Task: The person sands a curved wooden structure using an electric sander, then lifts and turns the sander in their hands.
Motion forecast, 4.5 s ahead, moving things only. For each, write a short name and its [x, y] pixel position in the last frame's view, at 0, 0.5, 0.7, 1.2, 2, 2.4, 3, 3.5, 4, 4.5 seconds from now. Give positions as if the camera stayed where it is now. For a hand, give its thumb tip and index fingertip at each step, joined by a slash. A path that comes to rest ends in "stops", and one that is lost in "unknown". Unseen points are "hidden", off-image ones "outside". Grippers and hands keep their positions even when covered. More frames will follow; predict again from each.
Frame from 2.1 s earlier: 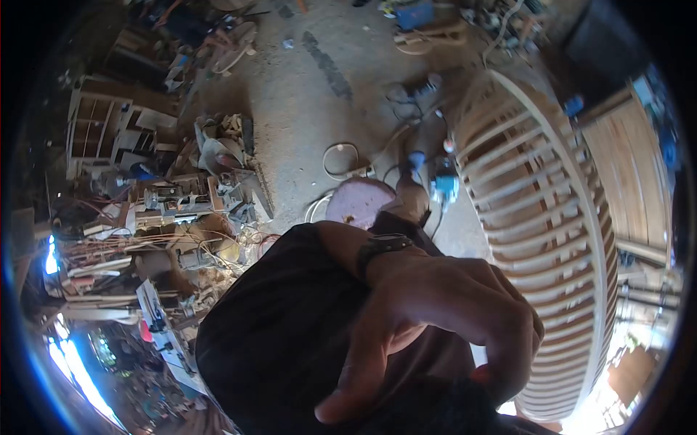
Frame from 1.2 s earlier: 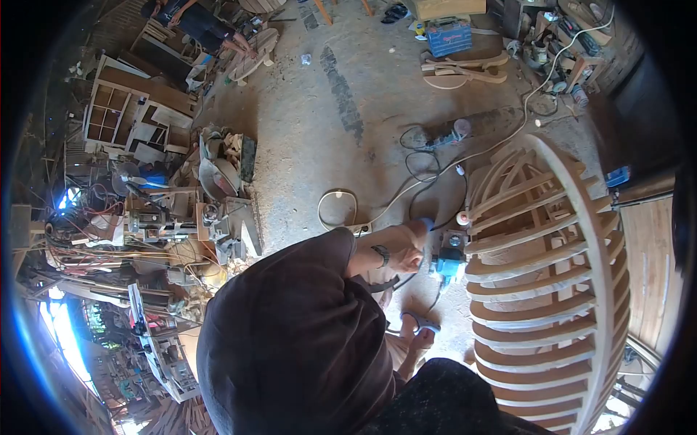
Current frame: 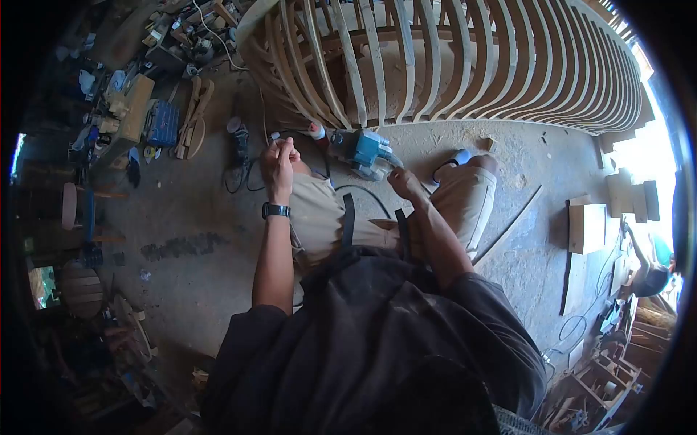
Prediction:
teal and grey Makita belt sander: [367, 152] [367, 152] [367, 152] [367, 152] [367, 163] [370, 166] [349, 166] [346, 159] [348, 147] [335, 68]
left hand: [290, 141]/[292, 151] [291, 142]/[290, 146] [287, 143]/[286, 147] [332, 113]/[331, 120] [346, 156]/[339, 150] [344, 154]/[335, 157] [324, 138]/[320, 148] [330, 137]/[325, 145] [316, 129]/[317, 134] [284, 66]/[284, 72]
right hand: [390, 180]/[393, 179] [385, 188]/[389, 184] [384, 187]/[388, 183] [386, 162]/[387, 166] [386, 167]/[383, 158] [394, 179]/[390, 167] [367, 183]/[369, 158] [352, 163]/[344, 151] [372, 162]/[369, 140] [397, 70]/[388, 54]

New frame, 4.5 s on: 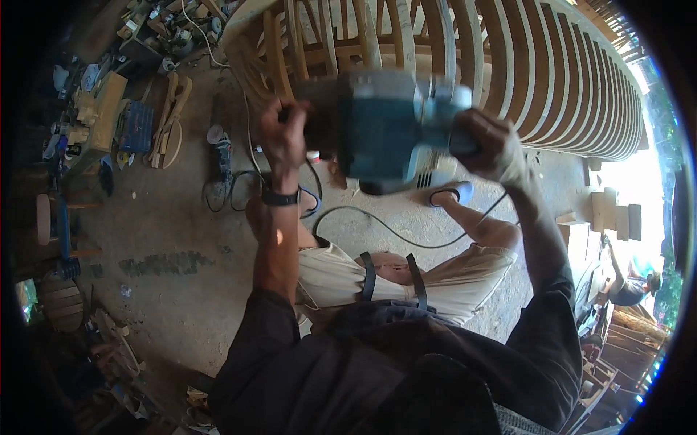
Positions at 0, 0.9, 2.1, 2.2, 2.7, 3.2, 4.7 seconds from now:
teal and grey Makita belt sander: [381, 126] [407, 96] [462, 23] [466, 41] [476, 68] [476, 20] hidden
left hand: [303, 105]/[301, 111] [326, 110]/[324, 102] outside [386, 9]/outside [406, 41]/[408, 39] outside unknown
right hand: [458, 141]/[456, 124] [472, 124]/[476, 99] [521, 43]/[523, 16] [521, 67]/[527, 41] [526, 89]/[534, 68] [536, 17]/[544, 7] unknown

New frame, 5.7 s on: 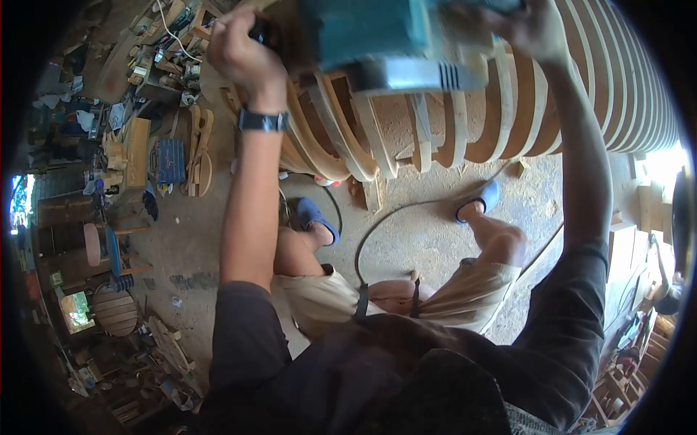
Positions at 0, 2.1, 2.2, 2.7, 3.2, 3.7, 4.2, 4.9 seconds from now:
teal and grey Makita belt sander: [376, 30] [420, 67] [433, 101] [390, 128] [439, 118] [400, 46] [384, 24] [390, 59]
left hand: [243, 25]/[255, 20] [294, 60]/[294, 62] [306, 110]/[306, 108] [290, 154]/[292, 146] [346, 142]/[348, 132] [258, 55]/[272, 48] [227, 8]/[242, 3] [252, 79]/[268, 75]
right hand: [484, 16]/outside [517, 81]/[528, 40] [522, 122]/[536, 82] [492, 137]/[510, 105] [533, 124]/[549, 105] [509, 47]/[514, 13] outside [490, 55]/[499, 19]

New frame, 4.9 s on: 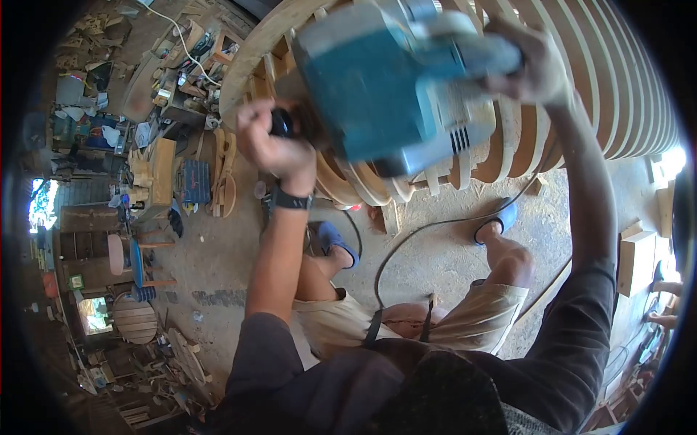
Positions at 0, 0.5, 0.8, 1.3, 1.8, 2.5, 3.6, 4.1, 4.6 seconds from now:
teal and grey Makita belt sander: [379, 89] [356, 42] [384, 120] [409, 167] [392, 108] [361, 80] [398, 111] [405, 108] [335, 23]
left hand: [257, 114]/[272, 110] [227, 44]/[238, 41] [266, 144]/[276, 139] [318, 192]/[321, 183] [283, 128]/[294, 126] [259, 97]/[261, 93] [300, 149]/[295, 133] [315, 155]/[310, 135] [252, 69]/[256, 61]
right hand: [477, 73]/[482, 32] outside [487, 119]/[493, 75] [508, 162]/[520, 134] [503, 111]/[513, 74] [477, 40]/[477, 7] [511, 125]/[522, 93] [506, 90]/[519, 81] [446, 4]/outside

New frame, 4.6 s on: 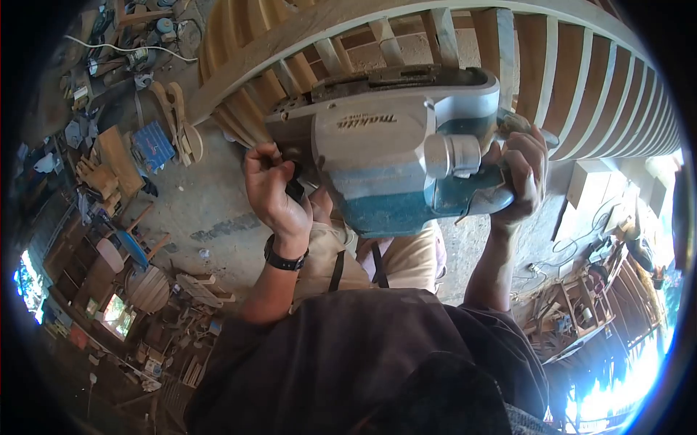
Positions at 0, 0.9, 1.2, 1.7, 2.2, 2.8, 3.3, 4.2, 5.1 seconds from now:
teal and grey Makita belt sander: [387, 150] [402, 139] [424, 119] [412, 124] [414, 180] [420, 160] [408, 188] [416, 195] [411, 166]
left hand: [283, 169]/[273, 146] [278, 155]/[283, 153] [273, 135]/[285, 149] [262, 137]/[281, 127] [323, 195]/[321, 207] [295, 174]/[305, 178] [318, 206]/[321, 216] [334, 209]/[336, 216] [275, 180]/[292, 174]
right hand: [496, 146]/[509, 155] [525, 158]/[530, 151] [538, 138]/[547, 137] [533, 143]/[541, 142] [503, 200]/[509, 197] [518, 177]/[524, 173] [491, 206]/[497, 203] [494, 212]/[504, 198] [512, 179]/[498, 171]

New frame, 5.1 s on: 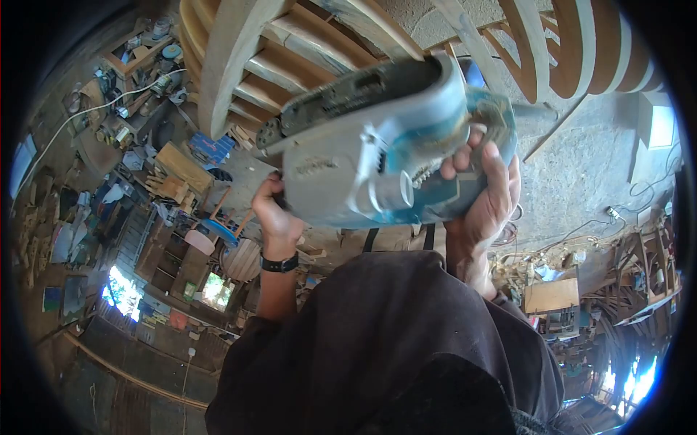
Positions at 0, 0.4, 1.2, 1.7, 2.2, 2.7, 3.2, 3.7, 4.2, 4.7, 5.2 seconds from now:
teal and grey Makita belt sander: [376, 147] [383, 136] [424, 167] [387, 147] [373, 130] [412, 166] [436, 163] [415, 165] [445, 163] stops
left hand: [275, 182]/[286, 173] [264, 168]/[280, 151] [366, 184]/[370, 182] [286, 177]/[306, 164] [250, 165]/[273, 149] [343, 188]/[349, 181] [369, 186]/[377, 178] [351, 187]/[361, 174] [404, 176]/[405, 172] [406, 174]/[407, 169] [396, 178]/[397, 173]
right hand: [497, 144]/[484, 133] [504, 131]/[492, 123] [504, 160]/[501, 155] [501, 140]/[491, 134] [496, 110]/[481, 105] [510, 154]/[504, 151] [527, 151]/[524, 148] [505, 149]/[503, 147] [509, 140]/[507, 139] [512, 139]/[510, 135] [505, 139]/[503, 136]

